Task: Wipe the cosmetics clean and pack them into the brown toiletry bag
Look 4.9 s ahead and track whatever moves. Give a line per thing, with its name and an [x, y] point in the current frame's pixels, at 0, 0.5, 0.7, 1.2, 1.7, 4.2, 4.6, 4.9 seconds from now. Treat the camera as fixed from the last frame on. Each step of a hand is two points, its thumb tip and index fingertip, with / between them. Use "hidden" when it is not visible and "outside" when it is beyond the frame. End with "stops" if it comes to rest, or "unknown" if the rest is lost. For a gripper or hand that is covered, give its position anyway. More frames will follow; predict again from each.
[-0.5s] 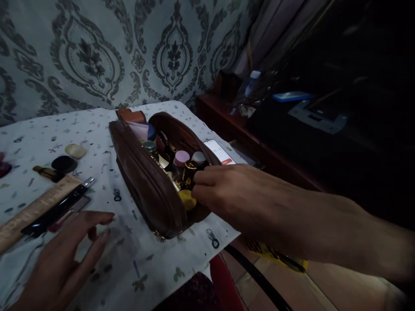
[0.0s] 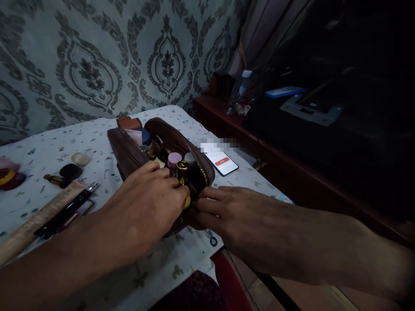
left hand: [185, 200]/[179, 207] [175, 206]/[176, 210] [178, 208]/[184, 202] [177, 213]/[182, 205] [168, 221]/[170, 225] outside/[13, 194] [73, 173]/[67, 167] [75, 173]/[72, 171]

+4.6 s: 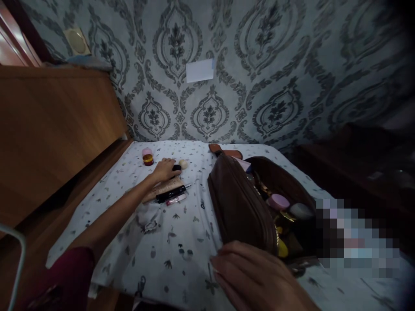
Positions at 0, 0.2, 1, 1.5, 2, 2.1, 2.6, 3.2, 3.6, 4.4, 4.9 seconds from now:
small jar with black lid: [177, 168] [178, 168] [178, 213] [177, 215] [178, 216] [178, 215] [174, 213] stops
small cream jar with gold lid: [126, 207] [126, 207] [126, 207] [126, 207] [126, 207] [126, 207] [124, 209] [171, 224] [180, 214] stops
left hand: [178, 171]/[175, 166] [179, 172]/[177, 169] [181, 221]/[183, 207] [177, 201]/[177, 193] [161, 166]/[163, 166] [149, 174]/[149, 175] [131, 209]/[127, 207] [171, 233]/[173, 214] [177, 223]/[186, 205] [181, 222]/[184, 202] [177, 215]/[179, 208]
right hand: [214, 265]/[204, 270] [190, 237]/[183, 240] [182, 208]/[179, 210] [181, 216]/[181, 209] [184, 214]/[183, 209] [185, 214]/[184, 208] [176, 220]/[173, 222] [177, 222]/[172, 220] [188, 214]/[183, 210] [184, 214]/[186, 206] [179, 219]/[183, 205]

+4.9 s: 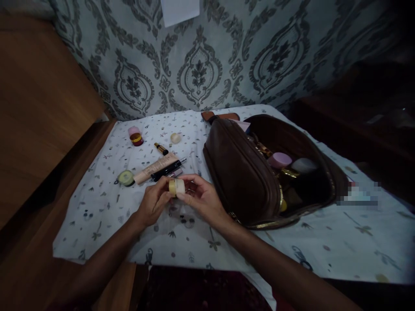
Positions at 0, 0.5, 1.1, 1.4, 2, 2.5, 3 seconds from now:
small cream jar with gold lid: [177, 187] [176, 185] [179, 187] [178, 188] [178, 189] [176, 192] [237, 220]
left hand: [174, 191]/[176, 183] [173, 192]/[174, 183] [178, 198]/[174, 172] [177, 195]/[178, 182] [179, 198]/[179, 179] [178, 199]/[177, 185] [197, 221]/[205, 199]
right hand: [176, 195]/[179, 180] [177, 194]/[179, 179] [181, 186]/[182, 184] [179, 187]/[180, 187] [183, 182]/[180, 193] [180, 186]/[177, 196] [212, 240]/[210, 206]

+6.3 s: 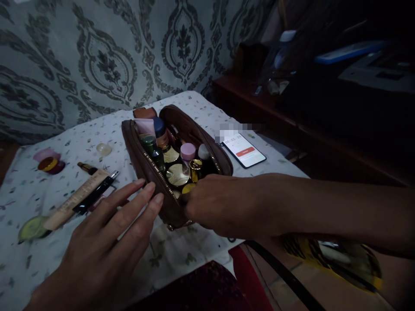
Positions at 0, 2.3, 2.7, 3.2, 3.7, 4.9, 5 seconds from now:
small gold and black cosmetic stick: hidden [89, 172] [72, 178] [70, 187] stops
black tube with silver nozzle: [96, 194] [96, 194] [96, 194] [104, 184] [90, 182] [115, 200] [110, 203]
crumpled white wipe: hidden [73, 243] [73, 243] [73, 243] [73, 243] [73, 243] [64, 244]
left hand: [143, 217]/[162, 203] [82, 177]/[92, 169] [74, 181]/[74, 181] [101, 184]/[104, 184] [99, 175]/[95, 176] [65, 250]/[76, 233] [62, 247]/[70, 232]
right hand: [211, 214]/[209, 228] [174, 299]/[118, 303] [102, 250]/[94, 244] [103, 251]/[94, 248] [103, 236]/[94, 224] [112, 200]/[111, 210] [106, 205]/[109, 216]

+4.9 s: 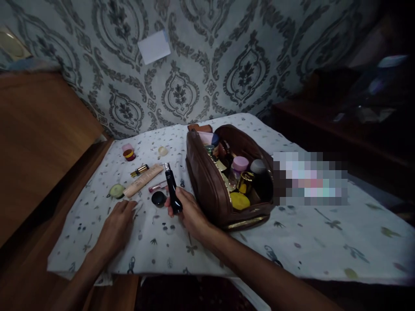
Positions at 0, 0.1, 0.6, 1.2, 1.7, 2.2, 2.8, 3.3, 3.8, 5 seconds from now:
black tube with silver nozzle: [172, 187] [169, 189] [159, 189] [162, 198] [164, 199] stops
crumpled white wipe: [136, 210] [134, 206] [132, 190] [126, 209] stops
left hand: [131, 212]/[138, 204] [133, 208]/[137, 201] [135, 186]/[138, 181] [136, 184]/[139, 189] [135, 187]/[142, 187] [135, 188]/[141, 191] [135, 188]/[140, 190] [134, 185]/[136, 201] [135, 186]/[138, 191] [136, 186]/[141, 191]
right hand: [175, 185]/[168, 194] [171, 187]/[166, 198] [160, 199]/[159, 202] [157, 204]/[152, 197] [159, 206]/[156, 194] [159, 206]/[157, 195] stops

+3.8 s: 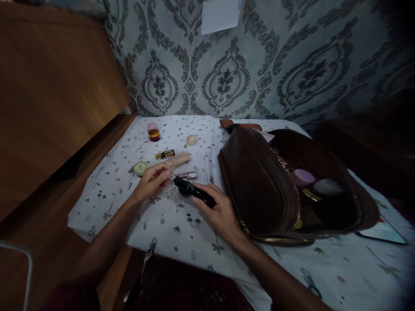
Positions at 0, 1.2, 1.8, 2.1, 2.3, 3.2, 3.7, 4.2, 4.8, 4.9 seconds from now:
black tube with silver nozzle: [194, 192] [194, 192] [194, 192] [194, 192] [194, 191] [187, 195] [181, 187] [171, 209] [187, 180] [189, 181]
crumpled white wipe: [166, 193] [166, 193] [166, 193] [166, 193] [166, 193] [166, 193] [166, 193] [166, 193] [161, 184] [164, 185]
left hand: [173, 170]/[170, 176] [174, 171]/[173, 176] [173, 172]/[171, 179] [174, 174]/[174, 175] [176, 177]/[175, 173] [171, 175]/[171, 175] [186, 193]/[191, 191] [178, 218]/[178, 220] [158, 183]/[158, 181] [160, 183]/[159, 182]
right hand: [194, 197]/[191, 186] [194, 197]/[190, 188] [194, 196]/[191, 188] [195, 196]/[191, 188] [195, 195]/[190, 188] [191, 201]/[190, 201] [186, 201]/[188, 201] [191, 198]/[189, 198] [210, 186]/[210, 190] [207, 187]/[208, 191]

